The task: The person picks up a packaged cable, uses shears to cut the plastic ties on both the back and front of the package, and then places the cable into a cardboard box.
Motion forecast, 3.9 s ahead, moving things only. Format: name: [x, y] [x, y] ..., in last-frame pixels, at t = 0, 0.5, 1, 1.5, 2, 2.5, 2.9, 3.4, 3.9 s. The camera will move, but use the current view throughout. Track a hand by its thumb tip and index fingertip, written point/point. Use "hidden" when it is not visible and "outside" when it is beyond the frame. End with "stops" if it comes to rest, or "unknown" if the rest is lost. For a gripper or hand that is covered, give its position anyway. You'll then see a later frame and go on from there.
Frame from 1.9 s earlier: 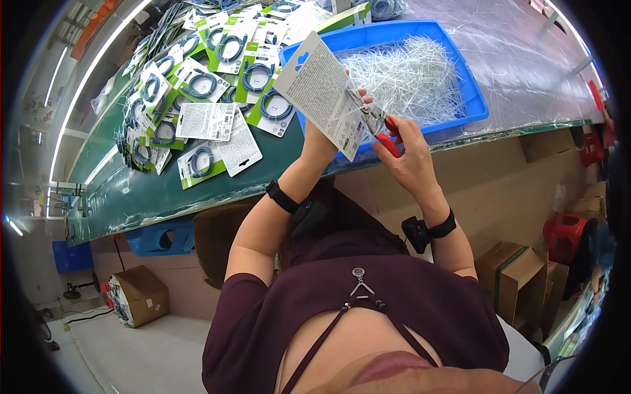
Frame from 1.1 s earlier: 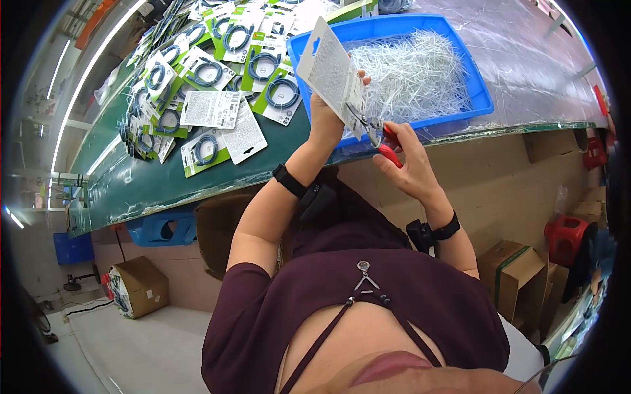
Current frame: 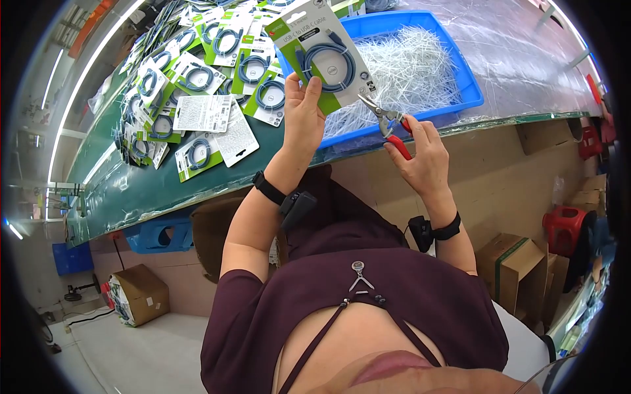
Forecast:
red-handled shears: [388, 122] [386, 116] [388, 116] [389, 113] [389, 83] [364, 75] [389, 59] [374, 93] [383, 104]
blue cable on green-and-white card: [321, 55] [326, 56] [317, 61] [315, 63] [334, 61] [309, 66] [169, 216] hidden hidden
left hand: [314, 76]/[309, 69] [333, 89]/[325, 74] [325, 89]/[314, 73] [328, 94]/[316, 77] [348, 101]/[331, 75] [323, 100]/[310, 78] [174, 232]/[160, 227] [194, 145]/[200, 141] [210, 112]/[211, 113]
right hand: [391, 142]/[408, 115] [388, 136]/[405, 107] [394, 135]/[408, 104] [400, 133]/[407, 101] [373, 102]/[380, 85] [359, 92]/[368, 75] [379, 75]/[394, 59] [363, 110]/[374, 79] [373, 125]/[385, 90]

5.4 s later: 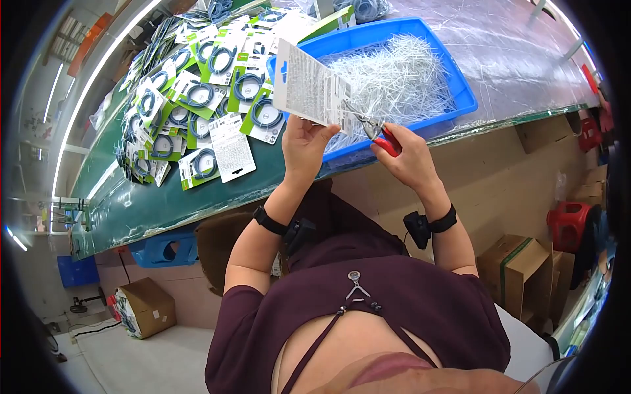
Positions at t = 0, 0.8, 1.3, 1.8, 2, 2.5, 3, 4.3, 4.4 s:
red-handled shears: [375, 130] [375, 121] [375, 145] [382, 139] [403, 121] [398, 86] [366, 129] [361, 120] [363, 120]
blue cable on green-and-white card: [314, 89] [329, 97] [321, 91] [327, 94] [369, 105] [337, 113] [289, 94] [281, 102] [282, 101]
left hand: [336, 127]/[322, 104] [352, 139]/[336, 116] [344, 132]/[328, 111] [347, 137]/[333, 119] [363, 148]/[355, 127] [321, 130]/[335, 119] [289, 118]/[297, 101] [279, 121]/[289, 105] [281, 121]/[290, 105]
right hand: [375, 150]/[386, 120] [372, 140]/[383, 116] [376, 165]/[385, 133] [373, 159]/[380, 133] [381, 139]/[384, 115] [384, 104]/[382, 90] [370, 147]/[382, 115] [378, 139]/[375, 102] [380, 139]/[377, 102]

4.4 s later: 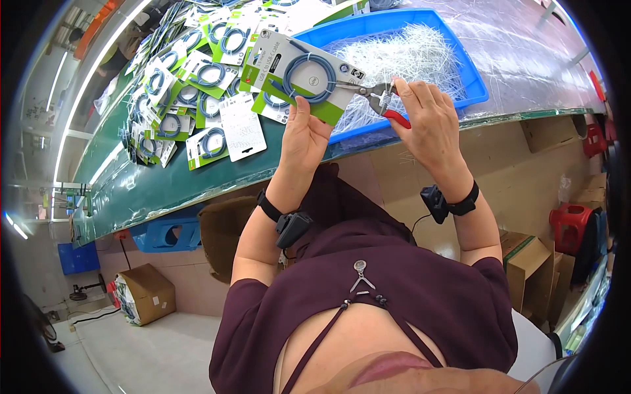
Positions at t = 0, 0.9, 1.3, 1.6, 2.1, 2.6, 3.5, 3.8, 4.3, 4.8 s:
red-handled shears: [382, 98] [376, 74] [376, 80] [384, 71] [360, 67] [393, 71] [372, 91] [381, 92] [387, 93] [354, 100]
blue cable on green-and-white card: [301, 77] [309, 78] [327, 100] [342, 104] [295, 90] [208, 256] hidden hidden hidden hidden
blue cable on green-and-white card: [243, 127] [243, 127] [243, 127] [243, 127] [243, 127] [243, 127] [245, 121] [273, 115] [245, 120] [298, 92]
left hand: [299, 96]/[308, 81] [327, 102]/[330, 88] [338, 120]/[340, 108] [339, 123]/[340, 108] [304, 122]/[299, 115] [218, 268]/[209, 265] [251, 140]/[217, 127] [259, 129]/[246, 120] [249, 125]/[228, 112] [302, 122]/[260, 84]
right hand: [397, 118]/[396, 80] [368, 95]/[381, 72] [362, 95]/[369, 82] [364, 87]/[362, 78] [352, 81]/[360, 63] [382, 73]/[380, 60] [369, 101]/[363, 86] [378, 101]/[367, 87] [383, 104]/[372, 89] [358, 120]/[368, 85]

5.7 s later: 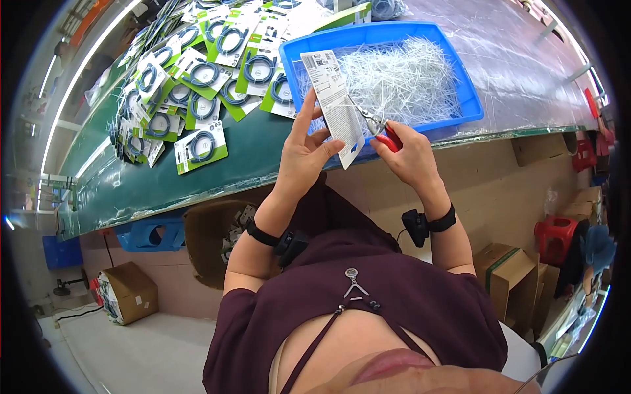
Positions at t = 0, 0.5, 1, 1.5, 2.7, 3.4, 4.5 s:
red-handled shears: [379, 128] [383, 114] [385, 129] [384, 136] [385, 115] [428, 131] [413, 62]
blue cable on green-and-white card: [337, 106] [354, 113] [351, 113] [356, 115] [346, 100] [365, 99] [205, 217]
left hand: [344, 144]/[312, 90] [356, 155]/[328, 97] [355, 145]/[325, 94] [350, 131]/[334, 96] [346, 127]/[329, 120] [353, 132]/[346, 122] [203, 235]/[190, 228]
right hand: [376, 145]/[387, 125] [375, 133]/[388, 110] [384, 148]/[397, 119] [383, 155]/[393, 129] [386, 137]/[403, 106] [439, 152]/[452, 117] [396, 69]/[409, 60]

